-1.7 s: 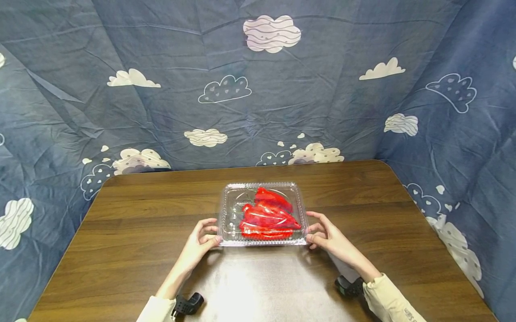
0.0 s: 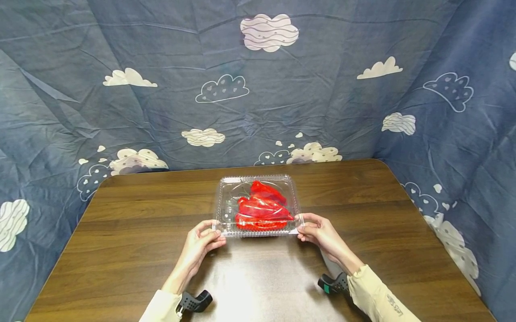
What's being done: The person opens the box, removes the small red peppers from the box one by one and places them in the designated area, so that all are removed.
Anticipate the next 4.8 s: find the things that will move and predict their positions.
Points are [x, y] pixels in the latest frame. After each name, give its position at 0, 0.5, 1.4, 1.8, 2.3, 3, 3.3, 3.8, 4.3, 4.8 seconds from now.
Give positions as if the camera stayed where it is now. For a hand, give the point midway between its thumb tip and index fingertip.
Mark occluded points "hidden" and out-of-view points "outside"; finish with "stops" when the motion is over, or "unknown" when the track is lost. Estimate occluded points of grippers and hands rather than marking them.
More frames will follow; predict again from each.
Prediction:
clear plastic clamshell box: [257, 208] [257, 208] [256, 207] [255, 207] [255, 206] [254, 204] [252, 206] [248, 206] stops
left hand: [228, 227] [228, 231] [228, 229] [221, 223] [221, 210] [224, 211] [221, 216] [217, 221] [216, 224] [215, 225]
right hand: [304, 223] [301, 225] [306, 212] [302, 201] [301, 188] [306, 181] [300, 177] [293, 171] [287, 169] [286, 169]

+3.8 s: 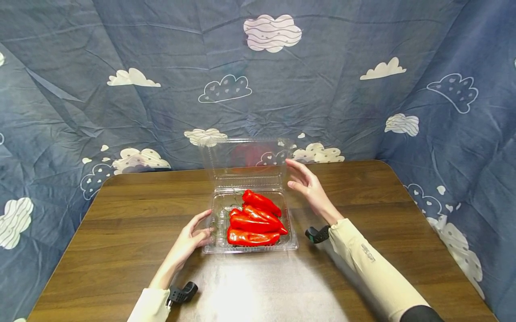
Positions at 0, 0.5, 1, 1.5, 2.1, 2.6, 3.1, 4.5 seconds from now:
left hand: [219, 221] [218, 224] [217, 224] [216, 226] stops
right hand: [295, 172] [289, 169] [288, 169] [287, 173] [288, 177] [291, 177] [282, 184] [254, 225]

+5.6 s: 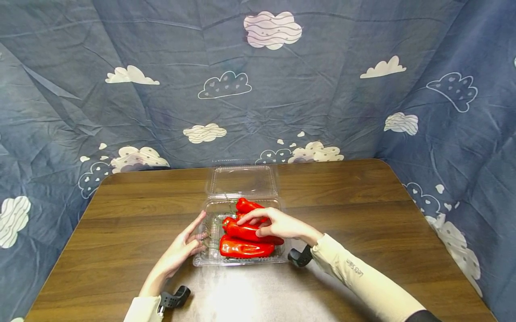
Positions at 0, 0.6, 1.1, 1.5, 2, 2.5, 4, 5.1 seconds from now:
clear plastic clamshell box: [243, 215] [239, 216] [233, 217] stops
small red pepper: [251, 233] [263, 219] [274, 214] [283, 212] [291, 211] [292, 211] [284, 214] [284, 211]
left hand: [211, 227] [208, 228] [202, 228] stops
right hand: [257, 228] [268, 212] [281, 205] [290, 203] [299, 201] [301, 202] [294, 204] [271, 209]

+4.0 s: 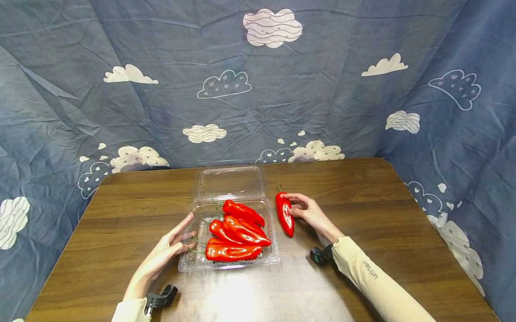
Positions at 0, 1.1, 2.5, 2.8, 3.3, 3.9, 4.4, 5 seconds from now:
small red pepper: [246, 230] [246, 230] [244, 234] [245, 235] [246, 234] [250, 228] [264, 218] [280, 210]
right hand: [295, 204] [271, 209] [250, 231] [248, 234] [251, 235] [257, 224] [269, 211] [286, 203]

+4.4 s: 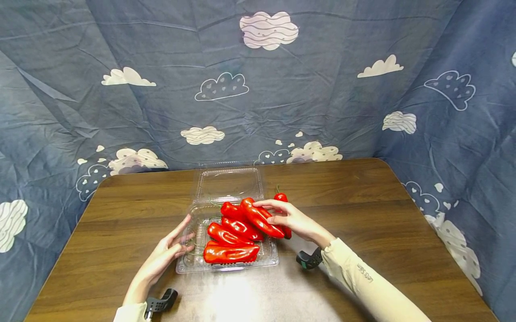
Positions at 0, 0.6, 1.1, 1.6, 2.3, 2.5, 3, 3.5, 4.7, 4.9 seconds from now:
small red pepper: [261, 218] [277, 211] [291, 205] [299, 206] [297, 211] stops
right hand: [267, 212] [284, 203] [299, 198] [306, 199] [303, 204] [301, 205] [305, 200] [294, 200] [248, 231] [243, 237]

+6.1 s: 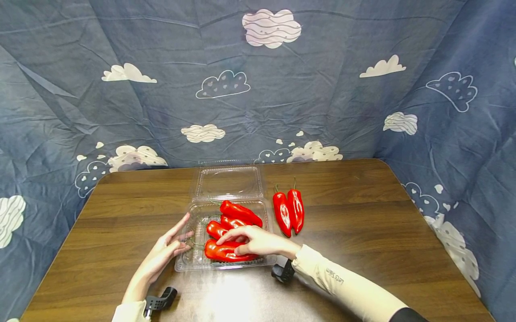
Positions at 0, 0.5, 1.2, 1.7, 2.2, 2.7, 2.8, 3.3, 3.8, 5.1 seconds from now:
small red pepper: [231, 251] [235, 243] [244, 231] [255, 224] [267, 218] [277, 217] [278, 216] [289, 211] [302, 206] [311, 211]
right hand: [235, 247] [238, 237] [247, 225] [256, 218] [270, 210] [280, 208] [282, 207] [293, 201] [306, 197] [316, 200]

